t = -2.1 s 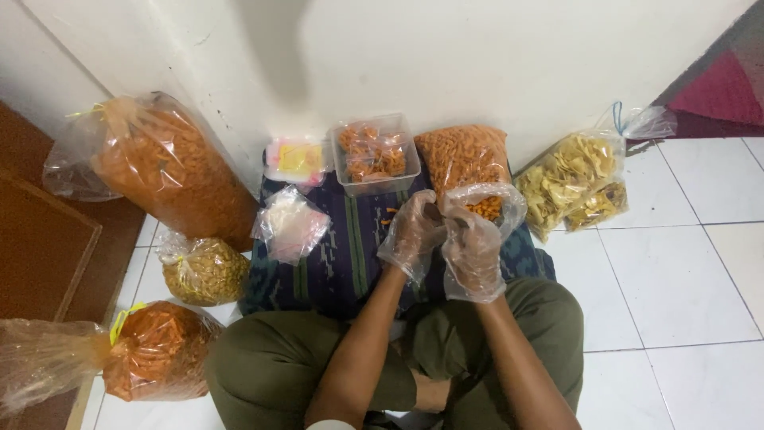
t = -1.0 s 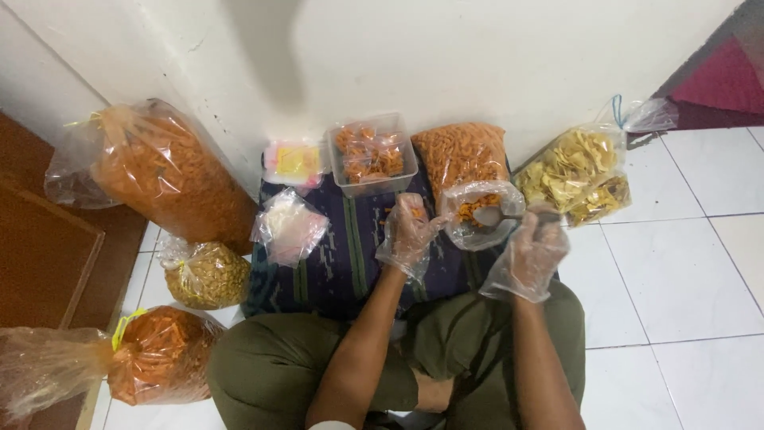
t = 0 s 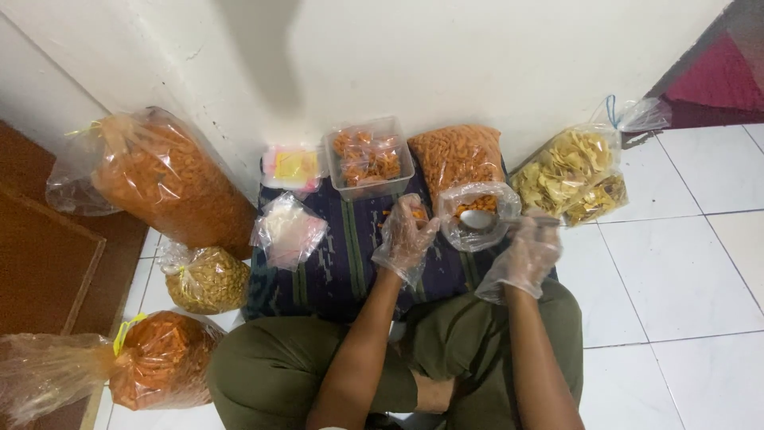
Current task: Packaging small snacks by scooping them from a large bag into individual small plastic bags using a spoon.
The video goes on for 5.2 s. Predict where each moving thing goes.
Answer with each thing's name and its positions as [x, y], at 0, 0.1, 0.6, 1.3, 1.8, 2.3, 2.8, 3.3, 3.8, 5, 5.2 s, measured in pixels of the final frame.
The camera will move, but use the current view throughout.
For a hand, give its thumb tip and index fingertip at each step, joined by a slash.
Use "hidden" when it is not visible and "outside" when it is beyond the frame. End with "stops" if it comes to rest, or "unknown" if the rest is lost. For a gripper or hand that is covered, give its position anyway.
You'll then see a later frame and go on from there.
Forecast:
metal spoon: [494, 220] [483, 223] [495, 219] [448, 209] [443, 212] [444, 213] [504, 211] [474, 212] [481, 220] [483, 218] [495, 220]
right hand: [525, 221]/[524, 217] [508, 219]/[504, 217] [524, 222]/[524, 219] [484, 213]/[480, 206] [476, 209]/[471, 203] [464, 216]/[457, 211] [531, 211]/[527, 209] [491, 215]/[490, 216] [489, 214]/[494, 220] [506, 218]/[508, 217] [522, 218]/[523, 220]

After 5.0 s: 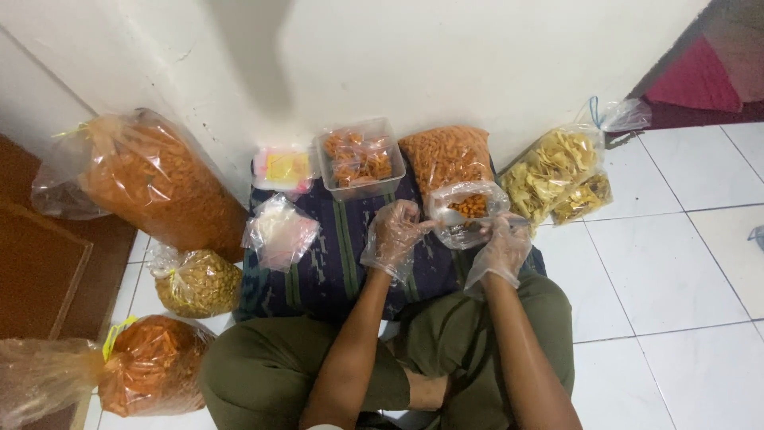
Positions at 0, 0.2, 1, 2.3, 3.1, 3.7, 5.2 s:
metal spoon: [473, 220] [485, 221] [489, 233] [470, 226] [483, 217] [468, 225] [472, 227]
right hand: [495, 219]/[497, 218] [511, 219]/[512, 221] [506, 255]/[505, 261] [483, 217]/[488, 231] [514, 211]/[512, 219] [490, 219]/[491, 227] [490, 218]/[493, 221]

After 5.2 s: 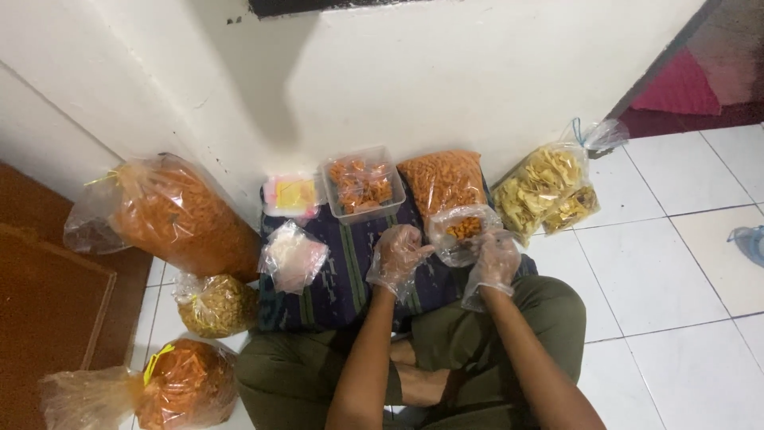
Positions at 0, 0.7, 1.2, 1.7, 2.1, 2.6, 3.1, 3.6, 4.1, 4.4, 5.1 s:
metal spoon: [467, 244] [468, 229] [437, 242] [483, 230] [467, 240] [469, 240] [469, 239] [473, 245] [472, 242] [479, 241] [456, 232]
right hand: [483, 235]/[485, 237] [497, 223]/[494, 222] [442, 239]/[446, 253] [503, 224]/[497, 237] [474, 227]/[478, 238] [482, 232]/[480, 236] [488, 231]/[490, 230] [493, 237]/[491, 250] [489, 235]/[489, 238] [502, 237]/[501, 236] [477, 229]/[476, 226]

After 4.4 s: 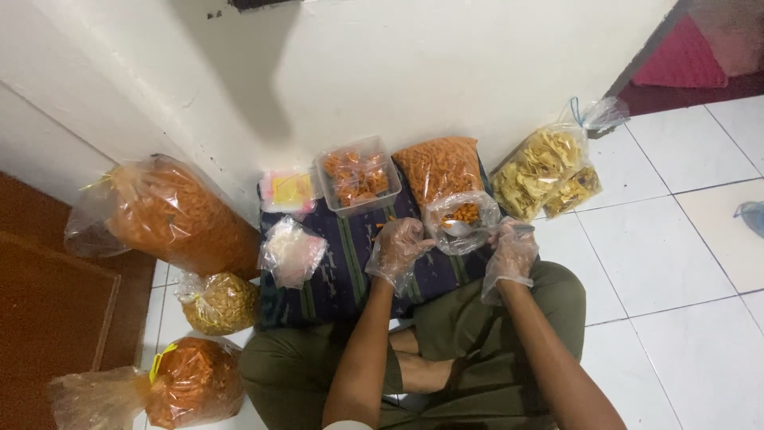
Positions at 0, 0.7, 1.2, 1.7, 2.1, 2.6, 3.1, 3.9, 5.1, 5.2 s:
metal spoon: [475, 231] [450, 223] [468, 222] [469, 233] [453, 228] [456, 217] [477, 209] [470, 225] [453, 219] [471, 218]
left hand: [438, 237]/[418, 230] [437, 241]/[419, 233] [437, 236]/[412, 238] [430, 229]/[407, 234] [418, 224]/[408, 225] [424, 227]/[413, 227] [434, 235]/[414, 229] stops
right hand: [498, 225]/[498, 224] [470, 219]/[470, 216] [485, 222]/[482, 224] [493, 235]/[488, 230] [459, 234]/[456, 228] [459, 198]/[455, 191] [486, 212]/[483, 210] [503, 216]/[502, 221] [478, 218]/[474, 211] [502, 216]/[500, 219]

